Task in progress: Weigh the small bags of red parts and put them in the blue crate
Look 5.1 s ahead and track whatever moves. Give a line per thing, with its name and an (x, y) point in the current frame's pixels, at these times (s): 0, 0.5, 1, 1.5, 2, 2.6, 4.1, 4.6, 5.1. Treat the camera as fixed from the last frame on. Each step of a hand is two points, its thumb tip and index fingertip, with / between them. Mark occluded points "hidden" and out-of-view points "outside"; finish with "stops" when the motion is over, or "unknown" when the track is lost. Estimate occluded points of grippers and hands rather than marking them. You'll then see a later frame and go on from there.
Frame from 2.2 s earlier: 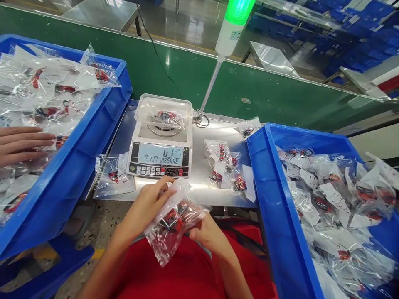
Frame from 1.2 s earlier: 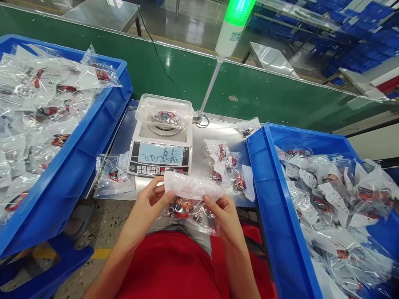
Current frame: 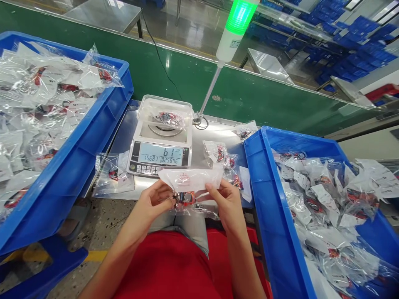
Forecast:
clear bag of red and orange parts with white header: (190, 192) (192, 201) (196, 191) (206, 196) (214, 191) (213, 187) (208, 178) (204, 176) (203, 179)
left hand: (182, 198)/(180, 183) (170, 182)/(172, 186) (178, 179)/(177, 187) (190, 194)/(187, 172) (194, 190)/(194, 183) (197, 195)/(194, 191) (196, 187)/(195, 183) (193, 182)/(192, 181) (193, 182)/(193, 179)
right hand: (206, 183)/(200, 180) (204, 179)/(202, 182) (211, 176)/(208, 176) (222, 181)/(216, 183) (230, 174)/(226, 176) (246, 171)/(223, 164) (217, 194)/(215, 189) (241, 185)/(219, 176) (241, 186)/(219, 178)

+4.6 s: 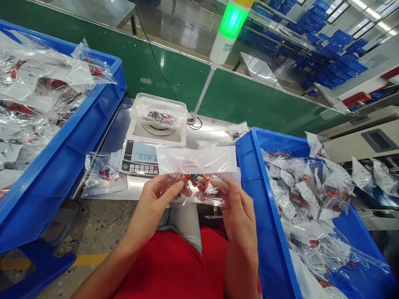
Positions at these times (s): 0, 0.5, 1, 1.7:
clear bag of red and orange parts with white header: (197, 174) (196, 177) (196, 178) (197, 183)
left hand: (186, 181)/(185, 179) (186, 180)/(186, 178) (185, 182)/(185, 180) (178, 186)/(180, 184)
right hand: (232, 182)/(212, 175) (232, 183)/(211, 176) (232, 188)/(216, 179) (232, 199)/(213, 190)

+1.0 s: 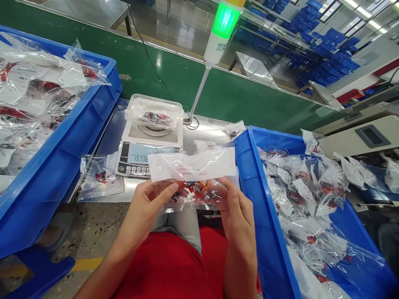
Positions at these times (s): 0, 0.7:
left hand: (181, 183)/(182, 181) (174, 187)/(176, 185)
right hand: (228, 187)/(213, 179) (228, 199)/(209, 190)

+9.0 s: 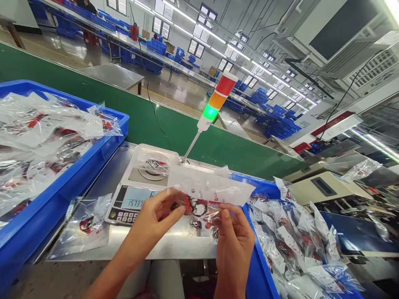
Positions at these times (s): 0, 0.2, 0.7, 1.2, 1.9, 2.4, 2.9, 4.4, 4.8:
clear zip bag of red parts with white card: (153, 166) (153, 166) (153, 166) (153, 166) (153, 166) (156, 168) (96, 157) (86, 204) (117, 188)
clear bag of red and black parts with white header: (204, 201) (206, 200) (200, 196) (197, 200) (186, 226) (206, 200) (158, 153) (155, 154) hidden
left hand: (188, 206)/(187, 207) (189, 205)/(188, 204) (179, 192)/(179, 203) (179, 199)/(182, 206) (176, 213)/(176, 218) (163, 171)/(169, 170) (63, 129)/(70, 132) (58, 181)/(68, 185) (94, 163)/(101, 170)
right hand: (222, 210)/(217, 208) (223, 209)/(219, 208) (219, 208)/(212, 206) (216, 206)/(210, 201) (206, 218)/(203, 210) (221, 198)/(218, 197) (168, 144)/(165, 149) (164, 143)/(161, 145) (121, 87)/(115, 77)

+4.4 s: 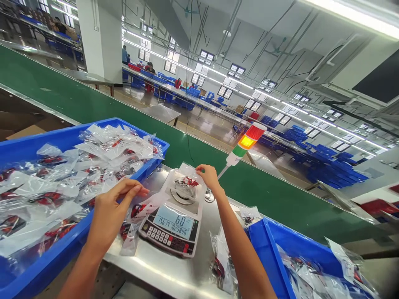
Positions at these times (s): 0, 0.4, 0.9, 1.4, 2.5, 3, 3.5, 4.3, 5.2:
clear zip bag of red parts with white card: (143, 208) (167, 201) (197, 181) (188, 183) (188, 183) (188, 183) (188, 183) (187, 181) (143, 209)
clear bag of red parts and coiled black cord: (127, 233) (127, 233) (127, 233) (127, 233) (125, 229) (184, 235) (189, 255) (234, 229) (192, 177)
left hand: (142, 186)/(141, 190) (163, 178)/(162, 184) (210, 170)/(208, 173) (164, 180)/(165, 174) (131, 231)/(120, 214) (168, 245)/(160, 219) (176, 241)/(182, 249) (197, 167)/(195, 168) (127, 190)/(128, 190)
right hand: (197, 170)/(195, 171) (184, 132)/(181, 125) (249, 175)/(242, 171) (249, 221)/(243, 216) (210, 231)/(207, 229) (190, 233)/(181, 223) (201, 256)/(198, 236) (254, 233)/(246, 232) (210, 169)/(208, 164)

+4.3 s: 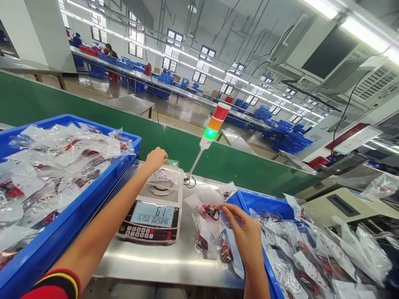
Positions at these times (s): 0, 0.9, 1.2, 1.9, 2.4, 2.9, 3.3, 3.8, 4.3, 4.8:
clear zip bag of red parts with white card: (163, 173) (106, 213) (111, 221) (108, 223) (136, 206) (169, 169) (174, 164) (175, 174) stops
clear bag of red parts and coiled black cord: (208, 208) (167, 167) (167, 167) (167, 167) (165, 166) hidden hidden hidden hidden hidden
small clear bag of red parts with white header: (229, 252) (229, 252) (229, 252) (229, 252) (229, 252) (229, 252) (229, 252) (229, 252) (229, 247) (234, 245)
left hand: (171, 157)/(169, 158) (72, 199)/(75, 199) (82, 216)/(90, 217) (76, 217)/(86, 222) (111, 196)/(114, 202) (158, 157)/(160, 161) (168, 155)/(173, 158) (178, 173)/(180, 161) (198, 248)/(203, 235) (231, 252)/(223, 244)
right hand: (223, 207)/(218, 207) (183, 156)/(181, 152) (180, 159)/(179, 155) (178, 160)/(176, 156) (171, 159)/(168, 161) (172, 120)/(167, 113) (219, 161)/(214, 153) (234, 215)/(229, 207) (224, 255)/(229, 239) (231, 266)/(237, 251)

